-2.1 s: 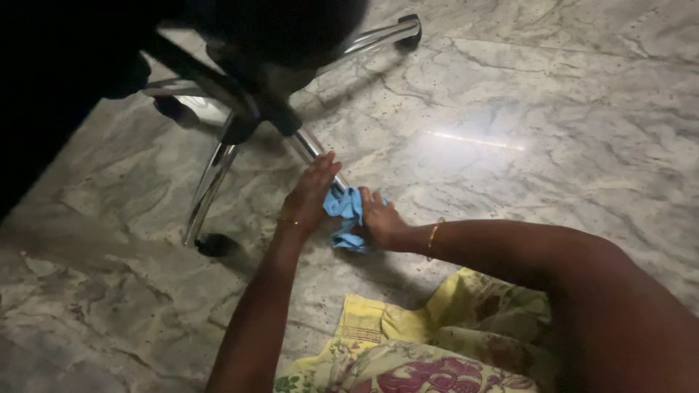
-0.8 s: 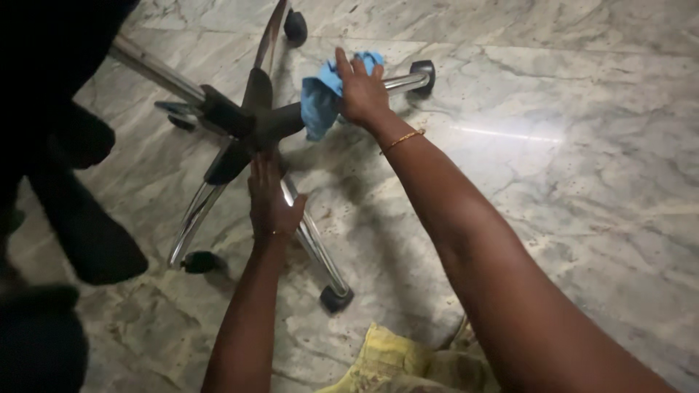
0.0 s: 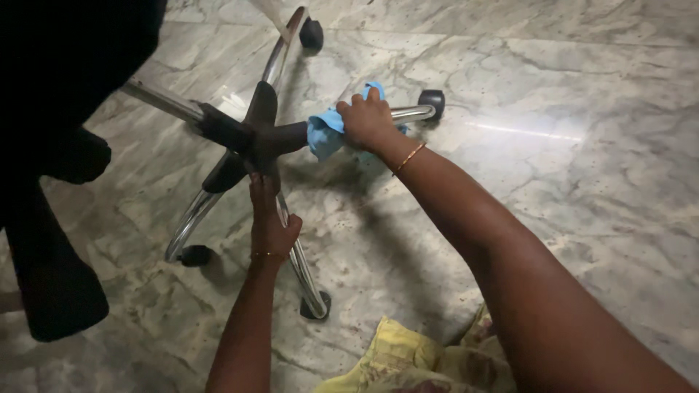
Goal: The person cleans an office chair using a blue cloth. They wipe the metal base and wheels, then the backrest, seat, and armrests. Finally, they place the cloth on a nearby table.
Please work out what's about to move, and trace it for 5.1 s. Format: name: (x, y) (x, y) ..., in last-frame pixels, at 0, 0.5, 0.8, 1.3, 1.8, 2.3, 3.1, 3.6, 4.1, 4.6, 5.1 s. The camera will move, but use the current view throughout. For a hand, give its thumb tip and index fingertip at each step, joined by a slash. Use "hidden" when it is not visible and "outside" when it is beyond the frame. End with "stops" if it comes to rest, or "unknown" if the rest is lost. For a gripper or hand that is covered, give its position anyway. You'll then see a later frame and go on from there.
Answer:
blue cloth: (333, 128) (330, 152) (330, 163) (310, 154) (282, 178) (292, 169) (267, 160) (251, 171) (276, 134) (297, 144) (319, 163)
black office chair with chrome base: (205, 118) (195, 134) (191, 145) (179, 139) (193, 167) (200, 160) (199, 154) (191, 150) (188, 157) (190, 160) (188, 153)
left hand: (293, 216)/(264, 176) (280, 232)/(250, 190) (273, 242)/(246, 201) (280, 239)/(256, 192) (258, 217)/(243, 181) (282, 212)/(252, 170) (279, 224)/(260, 184) (259, 188)/(230, 159) (281, 192)/(264, 156) (244, 195)/(261, 159) (306, 178)/(296, 149)
right hand: (346, 123)/(342, 110) (339, 151)/(340, 131) (335, 157)/(332, 139) (281, 178)/(278, 145) (265, 212)/(254, 204) (254, 174)/(250, 157) (275, 194)/(274, 185) (254, 174)/(238, 153) (281, 193)/(274, 155) (298, 194)/(282, 146) (327, 168)/(324, 155)

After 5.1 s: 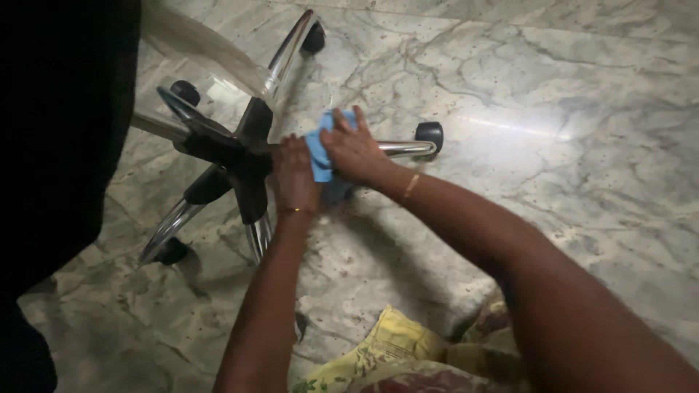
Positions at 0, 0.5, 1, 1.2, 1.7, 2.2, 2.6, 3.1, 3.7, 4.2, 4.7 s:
blue cloth: (325, 151) (355, 149) (373, 137) (415, 136) (387, 125) (389, 135) (442, 129) (455, 109) (455, 120) (426, 154) (388, 193)
black office chair with chrome base: (188, 139) (186, 138) (197, 125) (201, 120) (195, 115) (194, 121) (197, 118) (204, 123) (207, 124) (178, 120) (146, 107)
left hand: (311, 166)/(301, 136) (331, 157)/(335, 133) (349, 151)/(351, 113) (388, 138)/(402, 110) (326, 142)/(331, 114) (364, 150)/(364, 115) (431, 150)/(433, 113) (436, 143)/(425, 107) (427, 150)/(423, 139) (386, 178)/(382, 167) (353, 236)/(335, 209)
right hand: (333, 157)/(330, 142) (369, 152)/(365, 134) (388, 139)/(378, 119) (438, 146)/(429, 116) (362, 137)/(357, 116) (419, 142)/(395, 115) (463, 137)/(455, 110) (454, 139)/(449, 124) (435, 137)/(436, 132) (386, 180)/(397, 171) (355, 199)/(361, 196)

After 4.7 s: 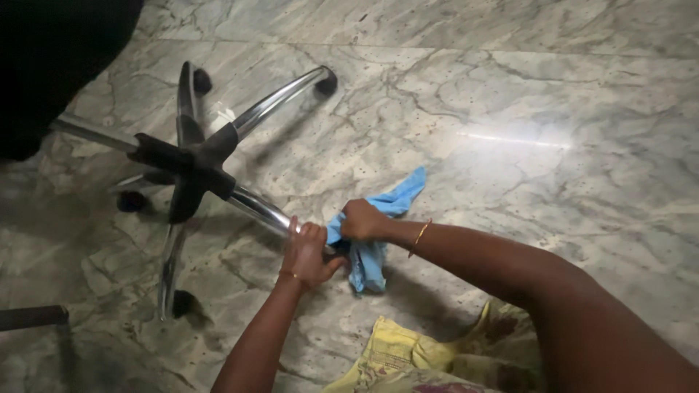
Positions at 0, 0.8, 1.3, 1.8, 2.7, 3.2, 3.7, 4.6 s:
blue cloth: (377, 218) (368, 151) (383, 156) (365, 159) (281, 207) (303, 200) (286, 197) (240, 224)
black office chair with chrome base: (142, 151) (110, 188) (113, 195) (124, 209) (123, 246) (128, 254) (114, 248) (81, 250)
left hand: (343, 262)/(325, 237) (312, 362)/(316, 332) (300, 342)/(308, 323) (284, 211)/(251, 174) (224, 292)/(183, 283) (226, 289)/(190, 280) (225, 290)/(192, 281) (238, 260)/(215, 247)
right hand: (345, 225)/(351, 223) (327, 157)/(324, 142) (350, 167)/(339, 153) (317, 175)/(305, 149) (212, 241)/(207, 216) (291, 255)/(285, 244) (223, 251)/(226, 234) (228, 197)/(232, 195)

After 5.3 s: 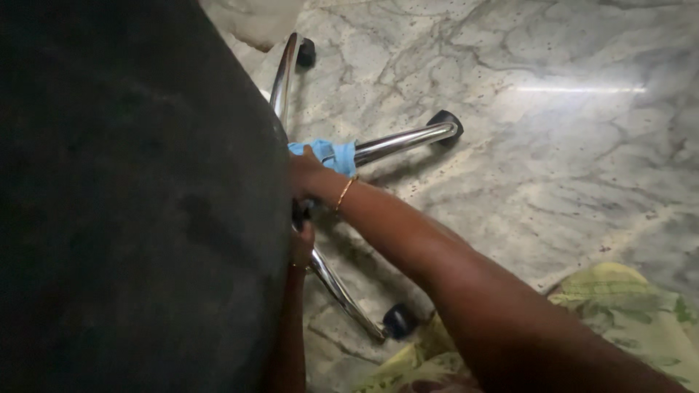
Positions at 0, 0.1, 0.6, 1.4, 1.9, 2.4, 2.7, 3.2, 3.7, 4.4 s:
blue cloth: (331, 156) (342, 154) (334, 156) (345, 153) (340, 151) (354, 145) (372, 144) (356, 130) (408, 122) (464, 118)
black office chair with chrome base: (169, 196) (170, 195) (168, 203) (168, 202) (172, 197) (179, 183) (176, 175) (176, 167) (172, 174) (212, 157)
left hand: (307, 220)/(280, 208) (305, 216)/(281, 208) (309, 217)/(282, 204) (309, 213)/(278, 205) (315, 214)/(281, 205) (325, 212)/(285, 181) (330, 212)/(280, 181) (330, 207)/(289, 164) (373, 194)/(341, 137) (387, 185)/(343, 135)
right hand: (266, 194)/(255, 164) (284, 195)/(267, 165) (280, 183)/(276, 170) (287, 173)/(294, 162) (281, 175)/(286, 161) (288, 175)/(286, 157) (298, 163)/(329, 147) (333, 186)/(307, 143) (384, 158)/(356, 129) (461, 135)/(444, 113)

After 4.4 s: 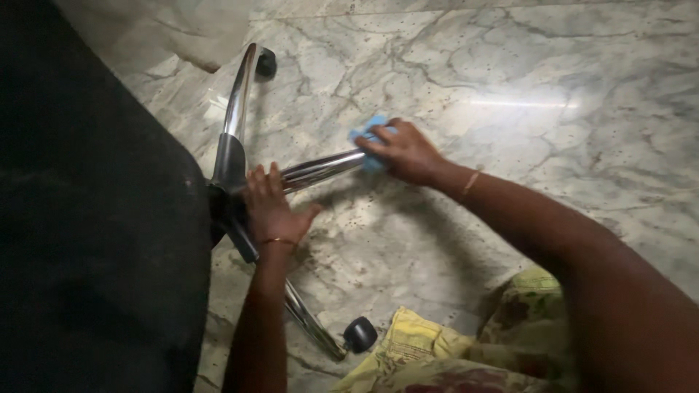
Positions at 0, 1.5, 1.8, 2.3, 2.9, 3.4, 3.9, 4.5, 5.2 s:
blue cloth: (374, 142) (397, 121) (419, 133) (415, 136) (408, 135) (413, 127) (401, 126) (402, 126) (417, 142)
black office chair with chrome base: (137, 202) (149, 204) (151, 200) (150, 202) (152, 205) (149, 203) (149, 208) (143, 202) (143, 205)
left hand: (318, 207)/(270, 165) (401, 191)/(378, 132) (402, 194)/(373, 128) (402, 196)/(374, 127) (396, 189)/(375, 132) (389, 195)/(363, 133) (389, 193)/(363, 135) (389, 186)/(357, 142) (383, 199)/(358, 135)
right hand: (374, 156)/(355, 139) (411, 136)/(392, 115) (419, 138)/(413, 127) (415, 145)/(410, 127) (415, 146)/(407, 121) (425, 143)/(416, 117) (413, 148)/(401, 110) (396, 164)/(366, 136) (417, 151)/(414, 129)

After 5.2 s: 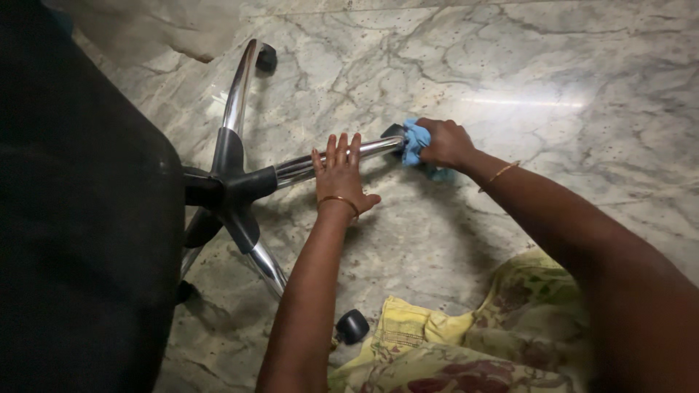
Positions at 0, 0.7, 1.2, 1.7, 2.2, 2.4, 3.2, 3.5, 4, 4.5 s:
blue cloth: (416, 143) (404, 129) (390, 133) (405, 130) (394, 122) (415, 138) (396, 118) (382, 130) (395, 115) (397, 139)
black office chair with chrome base: (131, 196) (121, 202) (127, 199) (122, 204) (124, 203) (126, 202) (125, 200) (129, 193) (120, 197) (117, 188)
left hand: (378, 200)/(355, 133) (380, 203)/(358, 136) (378, 203)/(356, 135) (377, 202)/(353, 132) (378, 199)/(355, 128) (375, 200)/(352, 127) (377, 205)/(355, 133) (374, 193)/(348, 138) (374, 195)/(346, 134) (375, 201)/(340, 137)
right hand: (415, 153)/(413, 129) (401, 137)/(394, 117) (395, 145)/(395, 124) (400, 148)/(406, 115) (399, 142)/(390, 112) (416, 151)/(414, 125) (402, 144)/(395, 114) (381, 181)/(358, 143) (405, 132)/(396, 107) (403, 151)/(395, 128)

